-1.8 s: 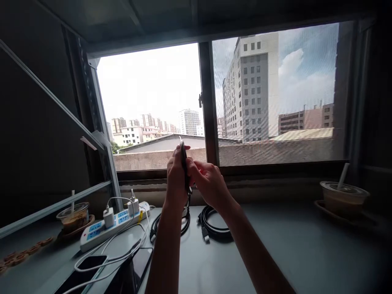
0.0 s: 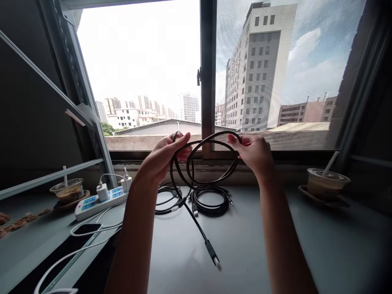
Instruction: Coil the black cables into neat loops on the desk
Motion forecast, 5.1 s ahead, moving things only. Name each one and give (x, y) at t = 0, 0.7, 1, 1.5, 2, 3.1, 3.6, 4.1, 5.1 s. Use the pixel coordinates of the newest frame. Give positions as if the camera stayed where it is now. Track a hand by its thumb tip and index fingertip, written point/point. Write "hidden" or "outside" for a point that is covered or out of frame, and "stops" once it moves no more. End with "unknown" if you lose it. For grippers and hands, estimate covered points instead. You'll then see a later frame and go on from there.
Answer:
black HDMI cable: (205, 161) (182, 161) (181, 160) (183, 159) (210, 155) (228, 150) (206, 162) (213, 159) (239, 183)
left hand: (193, 134)/(184, 149) (208, 145)/(201, 130) (199, 135)/(196, 124) (202, 133)/(202, 126) (187, 132)/(188, 120) (133, 121)/(143, 126) (158, 133)/(151, 125) (142, 132)/(143, 123) (227, 162)/(241, 145)
right hand: (226, 138)/(230, 144) (194, 161)/(195, 162) (196, 149)/(195, 150) (202, 142)/(198, 149) (246, 124)/(239, 129) (282, 121)/(269, 128) (228, 159)/(216, 163) (269, 150)/(258, 151) (257, 126)/(254, 132)

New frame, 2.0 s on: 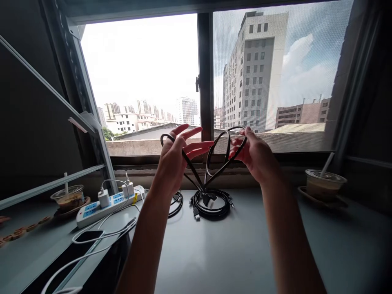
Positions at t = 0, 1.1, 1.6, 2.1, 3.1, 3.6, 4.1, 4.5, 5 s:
black HDMI cable: (211, 159) (228, 155) (207, 166) (214, 163) (240, 186) (256, 180) (207, 167) (205, 169) (212, 173)
left hand: (188, 138)/(190, 127) (138, 129)/(148, 133) (160, 139)/(153, 132) (145, 139)/(146, 130) (228, 166)/(240, 149) (229, 154)/(243, 170) (195, 144)/(199, 140) (196, 154)/(198, 142) (208, 148)/(207, 142)
right hand: (244, 129)/(238, 134) (278, 127)/(266, 133) (228, 163)/(217, 167) (266, 154)/(256, 154) (255, 132)/(252, 139) (270, 126)/(267, 135) (271, 137)/(261, 129) (267, 133)/(262, 137) (223, 149)/(223, 149)

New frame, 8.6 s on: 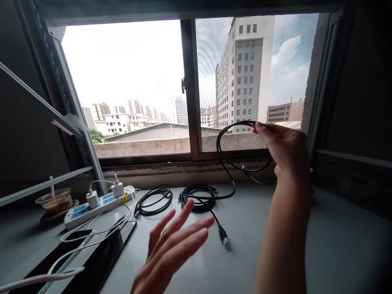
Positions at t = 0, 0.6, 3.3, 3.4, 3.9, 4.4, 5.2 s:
black HDMI cable: (236, 158) (237, 153) (200, 169) (203, 173) (205, 162) (207, 144) (195, 155)
right hand: (256, 125)/(255, 125) (273, 123)/(269, 125) (216, 152)/(218, 155) (217, 146)/(218, 148) (200, 157)/(198, 135) (225, 136)/(215, 116) (197, 141)/(206, 148)

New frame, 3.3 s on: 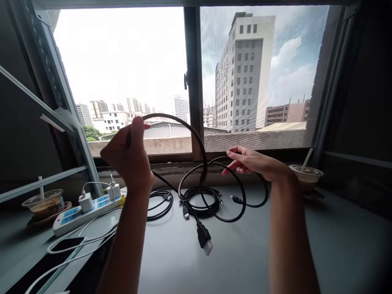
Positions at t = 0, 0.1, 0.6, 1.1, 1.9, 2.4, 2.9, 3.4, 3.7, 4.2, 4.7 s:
black HDMI cable: (205, 171) (212, 177) (216, 164) (217, 144) (205, 156) (212, 153) (209, 139) (200, 149) (199, 150) (200, 155) (205, 156)
right hand: (225, 153)/(225, 156) (226, 146)/(225, 148) (210, 158)/(207, 132) (241, 134)/(232, 110) (208, 140)/(217, 149) (210, 138)/(229, 154) (217, 134)/(233, 155) (204, 138)/(213, 132) (198, 141)/(206, 116) (209, 133)/(205, 125) (212, 132)/(210, 131)

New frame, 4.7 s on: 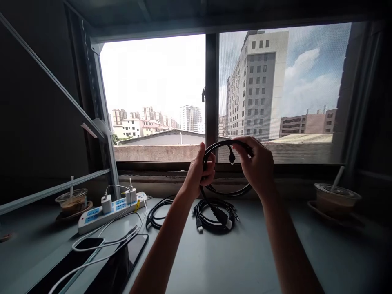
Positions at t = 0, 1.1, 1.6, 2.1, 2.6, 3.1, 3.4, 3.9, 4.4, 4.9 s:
black HDMI cable: (227, 167) (220, 160) (224, 163) (211, 171) (207, 177) (222, 173) (219, 181) (218, 208) (217, 212) (218, 213)
left hand: (205, 143)/(214, 163) (225, 156)/(207, 175) (214, 147)/(201, 169) (200, 150)/(195, 161) (199, 158)/(185, 164) (212, 176)/(208, 169) (206, 177)/(204, 174) (209, 205)/(205, 203) (208, 206)/(205, 202) (219, 216)/(214, 198)
right hand: (234, 144)/(231, 142) (228, 150)/(225, 148) (229, 148)/(231, 163) (225, 161)/(218, 145) (213, 166)/(210, 154) (235, 166)/(234, 159) (231, 184)/(230, 179) (228, 203)/(232, 206) (223, 203)/(227, 202) (211, 210)/(212, 200)

